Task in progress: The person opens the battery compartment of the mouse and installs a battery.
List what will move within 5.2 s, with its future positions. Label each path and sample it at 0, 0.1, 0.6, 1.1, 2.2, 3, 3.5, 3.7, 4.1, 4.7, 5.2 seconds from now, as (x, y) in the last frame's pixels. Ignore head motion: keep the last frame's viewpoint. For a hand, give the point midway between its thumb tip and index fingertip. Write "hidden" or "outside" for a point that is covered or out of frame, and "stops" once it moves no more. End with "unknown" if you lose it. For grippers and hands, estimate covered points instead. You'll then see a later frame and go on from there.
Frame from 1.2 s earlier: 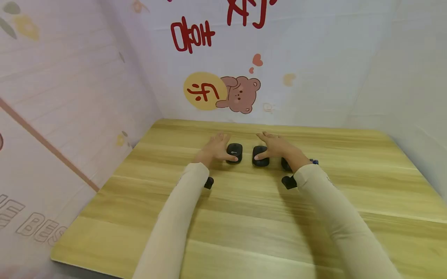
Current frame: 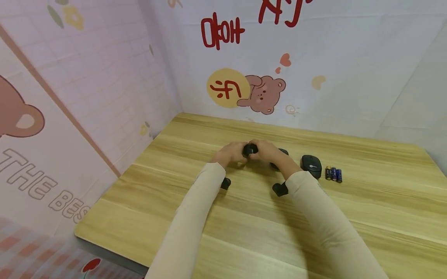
black wireless mouse: (250, 150) (251, 147) (263, 144) (277, 153) (277, 158) (277, 157) (276, 159) (276, 158) (275, 159) (273, 160) (271, 160)
black mouse battery cover: hidden hidden (266, 135) (280, 141) (281, 146) (281, 145) (279, 144) (279, 143) (280, 142) (279, 140) (277, 136)
left hand: (250, 155) (250, 152) (263, 140) (277, 147) (278, 152) (277, 151) (276, 153) (276, 152) (276, 152) (274, 153) (272, 153)
right hand: (249, 149) (250, 146) (267, 134) (280, 140) (280, 147) (281, 148) (278, 152) (279, 151) (278, 148) (278, 146) (275, 145)

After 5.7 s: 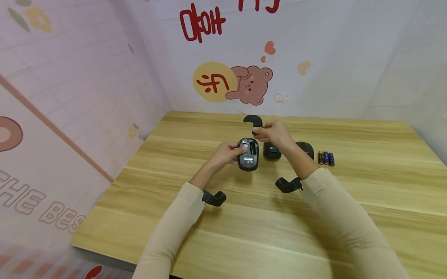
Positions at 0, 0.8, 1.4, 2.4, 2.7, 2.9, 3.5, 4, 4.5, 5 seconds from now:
black wireless mouse: (248, 154) (214, 156) (225, 159) (228, 158) (235, 157) (242, 157) (256, 155) stops
black mouse battery cover: (255, 121) (241, 143) (243, 147) (244, 149) (248, 150) hidden hidden hidden hidden hidden
left hand: (247, 148) (212, 151) (223, 154) (227, 152) (234, 151) (241, 151) (255, 149) stops
right hand: (255, 131) (243, 144) (245, 146) (246, 144) (264, 141) (287, 137) (323, 150) (321, 155) stops

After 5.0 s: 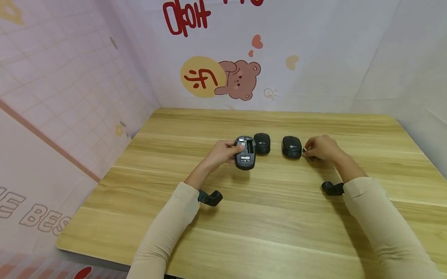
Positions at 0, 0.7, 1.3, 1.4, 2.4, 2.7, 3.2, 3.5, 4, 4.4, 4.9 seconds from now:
black and gold AA battery: (306, 151) (310, 150) (304, 144) (302, 143) (270, 139) (266, 139) (256, 144) (254, 147) (251, 148) (253, 146) (255, 146)
right hand: (307, 151) (309, 147) (306, 139) (304, 138) (274, 133) (268, 133) (259, 134) (257, 138) (253, 143) (254, 139) (255, 139)

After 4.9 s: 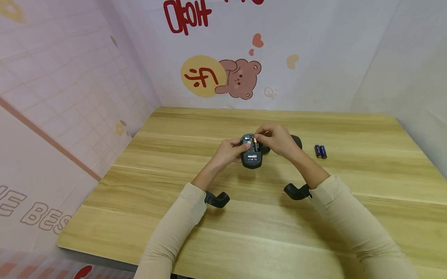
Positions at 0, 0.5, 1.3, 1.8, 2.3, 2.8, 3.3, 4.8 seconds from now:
black wireless mouse: (251, 151) (252, 151) (252, 151) (252, 153) (251, 152) (251, 151) (251, 151) (246, 144)
left hand: (251, 144) (251, 143) (252, 142) (253, 143) (251, 143) (251, 142) (251, 142) (243, 136)

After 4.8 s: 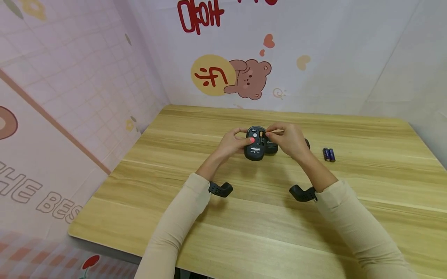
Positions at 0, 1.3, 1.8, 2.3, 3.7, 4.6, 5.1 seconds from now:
black wireless mouse: (255, 143) (226, 144) stops
black and gold AA battery: (261, 137) (230, 139) stops
black wireless mouse: (271, 146) (271, 146) (271, 146) (271, 146) (277, 142) (276, 141) (276, 136)
left hand: (252, 136) (223, 136) (220, 138) (218, 136) (270, 138) (268, 142) (270, 132)
right hand: (267, 134) (272, 138) (271, 138) (276, 136) (274, 144) (274, 144) (276, 136)

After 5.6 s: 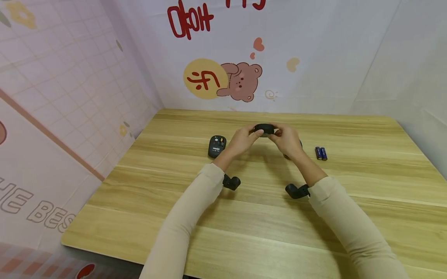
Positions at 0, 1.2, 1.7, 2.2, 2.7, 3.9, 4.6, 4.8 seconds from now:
black wireless mouse: (264, 130) (262, 140) (262, 144) (262, 144) stops
left hand: (263, 128) (260, 134) (260, 139) stops

